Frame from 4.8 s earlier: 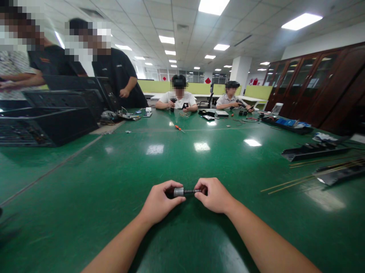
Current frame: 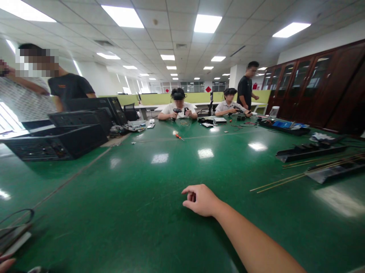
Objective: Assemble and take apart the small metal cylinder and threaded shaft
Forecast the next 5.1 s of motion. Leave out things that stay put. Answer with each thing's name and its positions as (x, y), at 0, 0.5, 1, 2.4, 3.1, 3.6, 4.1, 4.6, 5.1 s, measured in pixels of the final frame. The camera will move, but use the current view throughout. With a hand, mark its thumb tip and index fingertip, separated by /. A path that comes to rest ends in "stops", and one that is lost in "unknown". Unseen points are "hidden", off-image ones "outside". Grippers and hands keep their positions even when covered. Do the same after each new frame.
metal cylinder with threaded shaft: hidden hidden (126, 195) (178, 194) (177, 193) stops
right hand: (185, 204)/(181, 196) (185, 205)/(181, 196) (186, 200)/(183, 190) (182, 199)/(181, 195) (182, 193)/(182, 196) stops

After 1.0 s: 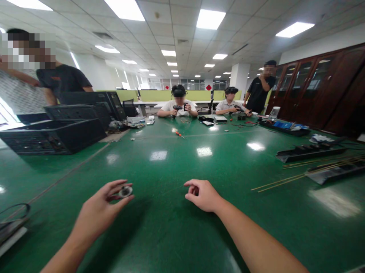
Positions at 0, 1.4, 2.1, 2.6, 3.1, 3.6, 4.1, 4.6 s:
metal cylinder with threaded shaft: (125, 192) (179, 191) (177, 190) stops
left hand: (135, 195)/(128, 183) (180, 196)/(181, 190) (178, 195)/(179, 188) (178, 195)/(178, 187) stops
right hand: (187, 197)/(183, 188) (183, 196)/(182, 192) (183, 190)/(183, 193) (183, 189)/(183, 192) stops

